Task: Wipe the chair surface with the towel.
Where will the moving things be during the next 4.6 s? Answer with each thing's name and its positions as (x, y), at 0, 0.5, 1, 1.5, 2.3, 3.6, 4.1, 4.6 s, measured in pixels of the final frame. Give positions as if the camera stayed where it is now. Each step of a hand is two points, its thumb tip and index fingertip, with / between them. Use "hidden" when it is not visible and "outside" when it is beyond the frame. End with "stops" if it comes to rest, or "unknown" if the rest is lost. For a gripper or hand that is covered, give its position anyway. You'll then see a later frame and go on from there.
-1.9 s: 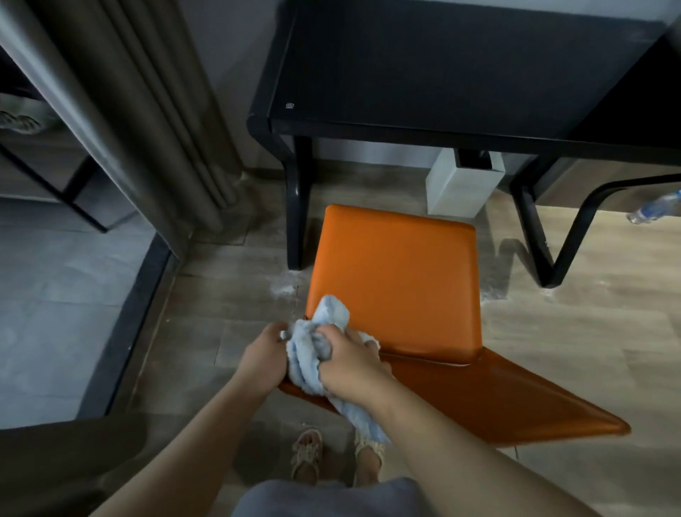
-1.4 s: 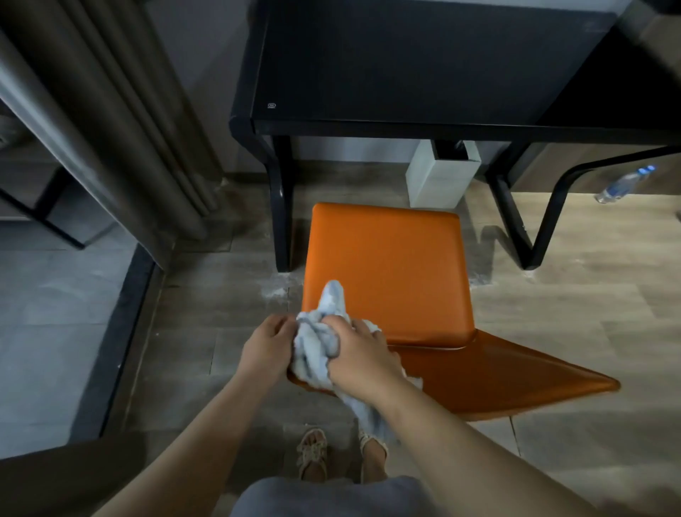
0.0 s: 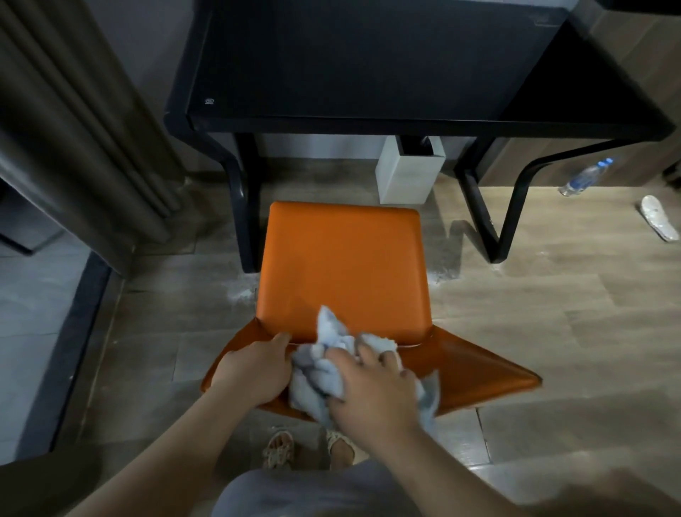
light blue towel: (335, 368) (289, 356) (287, 352) (360, 360) (465, 352) hidden (445, 356) (438, 348)
left hand: (292, 342)/(295, 344) (251, 343)/(259, 326) (248, 328)/(249, 314) (293, 357)/(296, 356) (381, 348)/(369, 338) (377, 340)/(377, 307) (376, 339)/(374, 307) (385, 345)/(376, 317)
right hand: (330, 390)/(325, 345) (271, 376)/(275, 327) (267, 375)/(271, 334) (329, 386)/(328, 350) (449, 326)/(457, 321) unknown

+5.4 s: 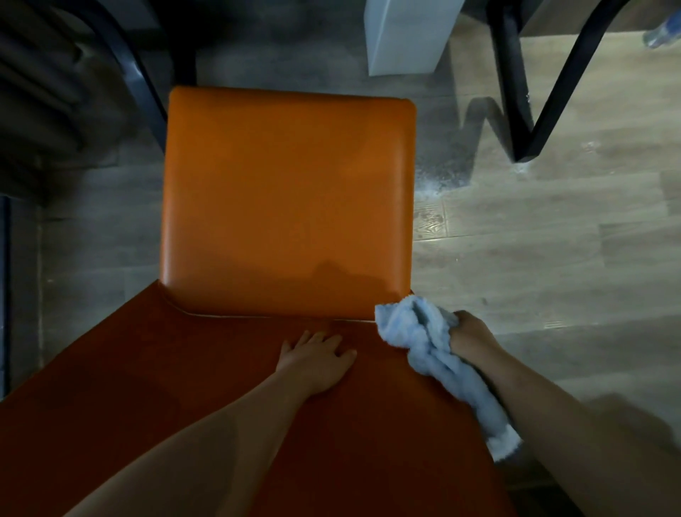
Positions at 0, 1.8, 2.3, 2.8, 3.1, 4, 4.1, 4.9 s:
light blue towel: (438, 357) hidden outside outside outside outside outside (72, 346)
left hand: (353, 348)/(340, 329) (368, 465)/(354, 444) outside outside outside outside unknown

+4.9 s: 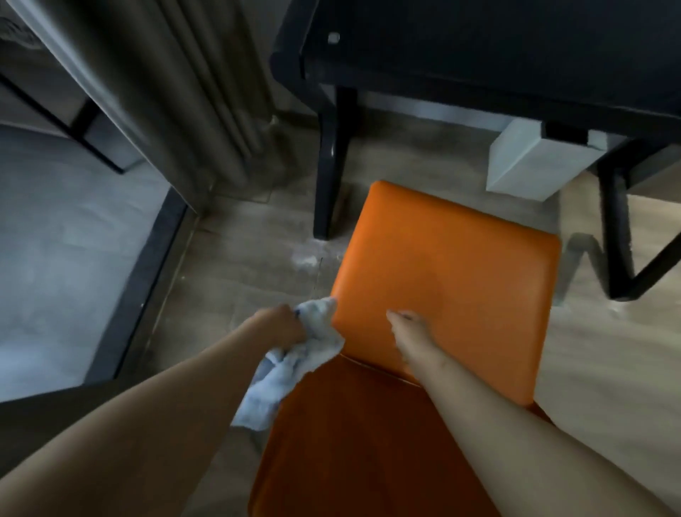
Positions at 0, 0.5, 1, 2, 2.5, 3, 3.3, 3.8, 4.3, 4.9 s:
light blue towel: (296, 357) (319, 329) (323, 353) (322, 368) (294, 407) (256, 479) outside outside outside outside
orange chair: (431, 336) (431, 336) (431, 336) (431, 336) (431, 336) (431, 336) (431, 336) (431, 336) (457, 384) (481, 327)
left hand: (301, 329)/(289, 324) (316, 300)/(312, 293) (320, 328)/(315, 334) (318, 346)/(306, 344) (301, 374)/(292, 371) (282, 425)/(276, 406) outside outside outside (487, 454)/(459, 427)
right hand: (386, 309)/(387, 316) (368, 327)/(372, 316) (356, 344)/(362, 333) (350, 359)/(357, 342) (334, 368)/(342, 360) (328, 421)/(326, 415) (357, 514)/outside outside outside (636, 464)/(612, 439)

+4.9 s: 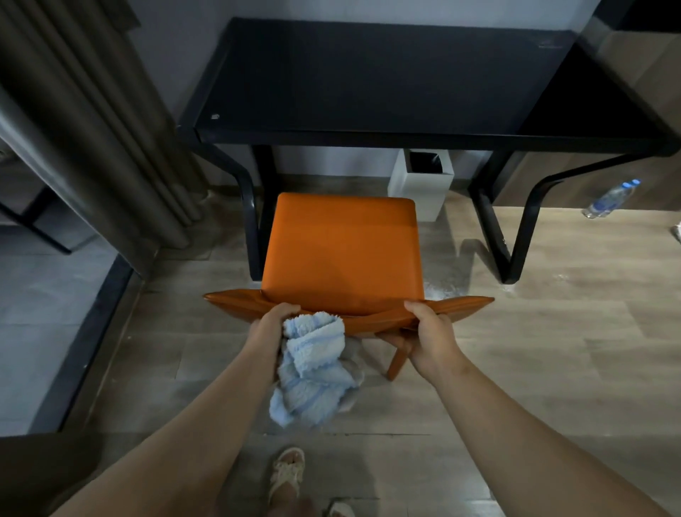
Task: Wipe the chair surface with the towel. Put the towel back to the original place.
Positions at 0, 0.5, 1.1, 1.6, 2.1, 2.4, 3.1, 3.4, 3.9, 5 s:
light blue towel: (312, 368) (311, 248) (333, 187) (338, 188) (385, 215) (408, 129) (375, 103) (475, 121) (622, 121) outside
orange chair: (343, 277) (342, 208) (366, 177) (345, 178) (345, 178) (345, 178) (345, 178) (345, 178) (345, 178) hidden
left hand: (304, 308)/(301, 313) (308, 198)/(304, 211) (324, 144)/(323, 159) (333, 139)/(333, 161) (389, 150)/(400, 152) (358, 101)/(363, 106) (337, 91)/(340, 90) (409, 95)/(407, 97) (614, 92)/(598, 98) outside
right hand: (400, 302)/(402, 304) (384, 199)/(385, 205) (391, 145)/(391, 152) (398, 133)/(399, 151) (383, 176)/(391, 149) (409, 100)/(422, 76) (343, 105)/(348, 91) (448, 120)/(460, 99) (652, 98)/(655, 95) outside

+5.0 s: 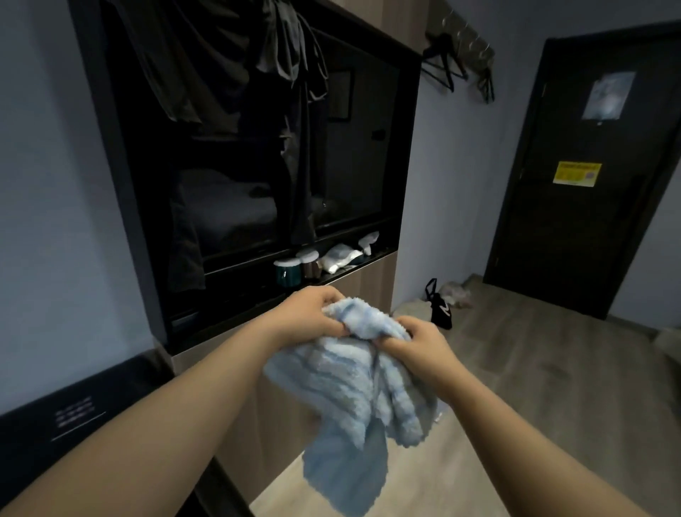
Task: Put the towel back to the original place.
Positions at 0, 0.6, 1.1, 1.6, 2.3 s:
light blue towel: (356, 389) (389, 294) (302, 269) (259, 290) (246, 302)
left hand: (345, 330)/(349, 314) (369, 238)/(375, 254) (283, 256)/(289, 255) (246, 275)/(248, 290) (233, 298)/(221, 309)
right hand: (376, 338)/(379, 336) (369, 267)/(359, 264) (317, 241)/(293, 266) (267, 288)/(273, 287) (257, 293)/(251, 286)

